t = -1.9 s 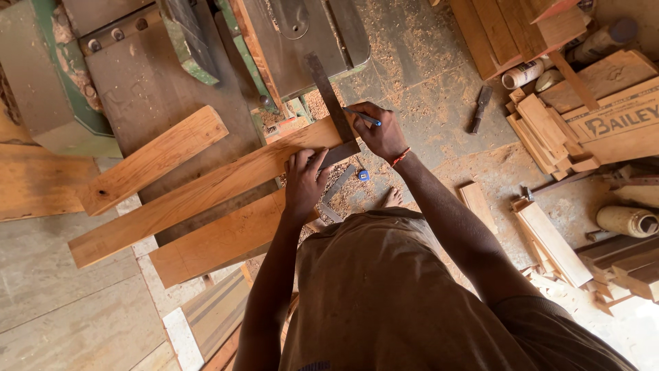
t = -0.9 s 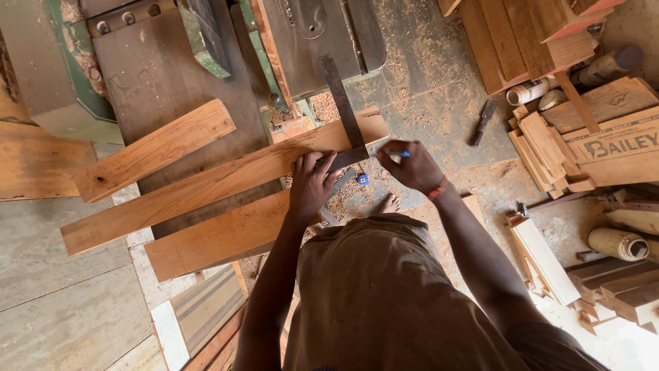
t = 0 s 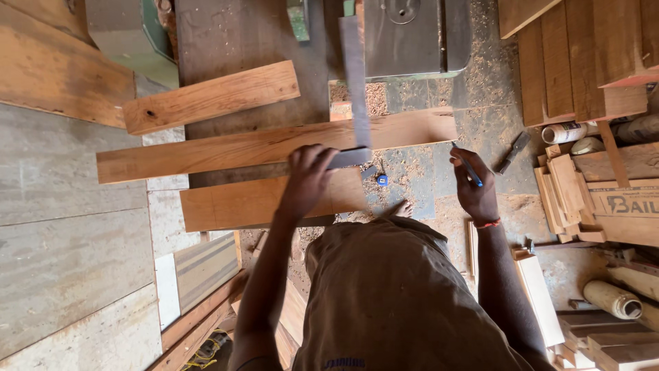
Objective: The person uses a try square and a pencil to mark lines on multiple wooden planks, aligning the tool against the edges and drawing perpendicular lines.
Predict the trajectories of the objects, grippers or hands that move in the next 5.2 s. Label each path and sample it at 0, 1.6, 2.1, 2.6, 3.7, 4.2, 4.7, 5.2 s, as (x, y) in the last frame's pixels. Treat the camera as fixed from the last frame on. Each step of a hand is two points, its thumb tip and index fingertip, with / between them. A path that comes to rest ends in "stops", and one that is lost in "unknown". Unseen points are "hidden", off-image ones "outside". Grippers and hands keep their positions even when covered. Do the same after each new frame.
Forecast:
dark metal try square: (359, 111) (273, 117) (273, 117) (280, 115) (276, 121) (283, 125) stops
blue pencil: (467, 167) (452, 149) (368, 210) hidden (424, 156) (339, 143) (323, 145) (318, 146)
short wide plain wooden plank: (272, 201) (272, 201) (256, 203) (483, 126) hidden hidden hidden hidden
left hand: (333, 173)/(335, 153) (251, 161)/(249, 141) (250, 160)/(249, 139) (255, 159)/(256, 138) (261, 169)/(256, 148) (266, 167)/(262, 148) stops
right hand: (458, 162)/(456, 152) (449, 135)/(457, 132) (351, 201)/(351, 189) (597, 174)/(620, 168) (415, 142)/(425, 134) (335, 138)/(330, 124) (313, 141)/(315, 131) (308, 142)/(310, 131)

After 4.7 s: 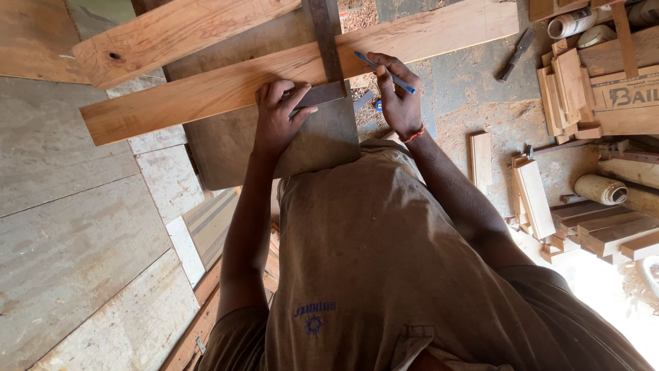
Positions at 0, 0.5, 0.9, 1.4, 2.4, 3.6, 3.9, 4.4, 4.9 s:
dark metal try square: (329, 57) (330, 57) (329, 56) (327, 54) (328, 58) (328, 57) (329, 56) (315, 58) (316, 57)
blue pencil: (386, 73) (376, 76) (361, 59) (362, 76) (358, 56) (352, 50) (374, 103) (394, 109) (371, 94)
left hand: (316, 110)/(307, 86) (317, 110)/(308, 86) (317, 110)/(308, 86) (315, 110)/(308, 84) (314, 113)/(309, 86) (312, 112)/(307, 85) (313, 113)/(308, 86) (298, 111)/(293, 86) (302, 113)/(297, 85)
right hand: (378, 69)/(371, 57) (367, 71)/(363, 58) (359, 65)/(352, 42) (357, 77)/(351, 63) (352, 60)/(347, 38) (350, 53)/(342, 34) (366, 102)/(361, 93) (386, 106)/(381, 91) (360, 93)/(357, 74)

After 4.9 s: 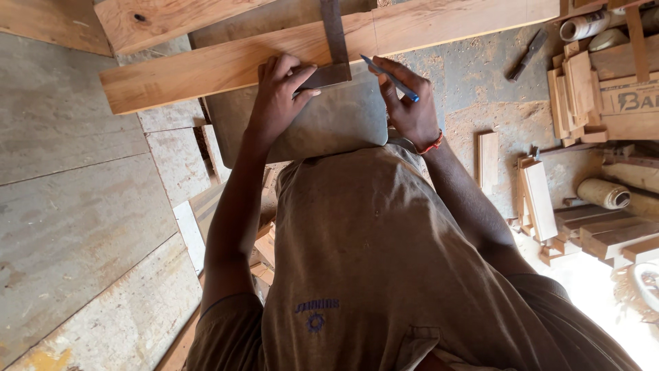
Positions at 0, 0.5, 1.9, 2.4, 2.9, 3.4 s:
dark metal try square: (336, 39) (337, 41) (335, 42) (316, 47) stops
blue pencil: (390, 78) (378, 68) (388, 59) (379, 60) (378, 61) (401, 56)
left hand: (317, 97)/(314, 67) (319, 98)/(313, 69) (317, 99)/(311, 72) (301, 103)/(292, 76) (301, 103)/(293, 76) (294, 101)/(287, 74)
right hand: (380, 76)/(377, 58) (370, 67)/(366, 48) (372, 57)/(369, 49) (364, 55)/(364, 52) (357, 60)/(358, 55) (382, 51)/(381, 42)

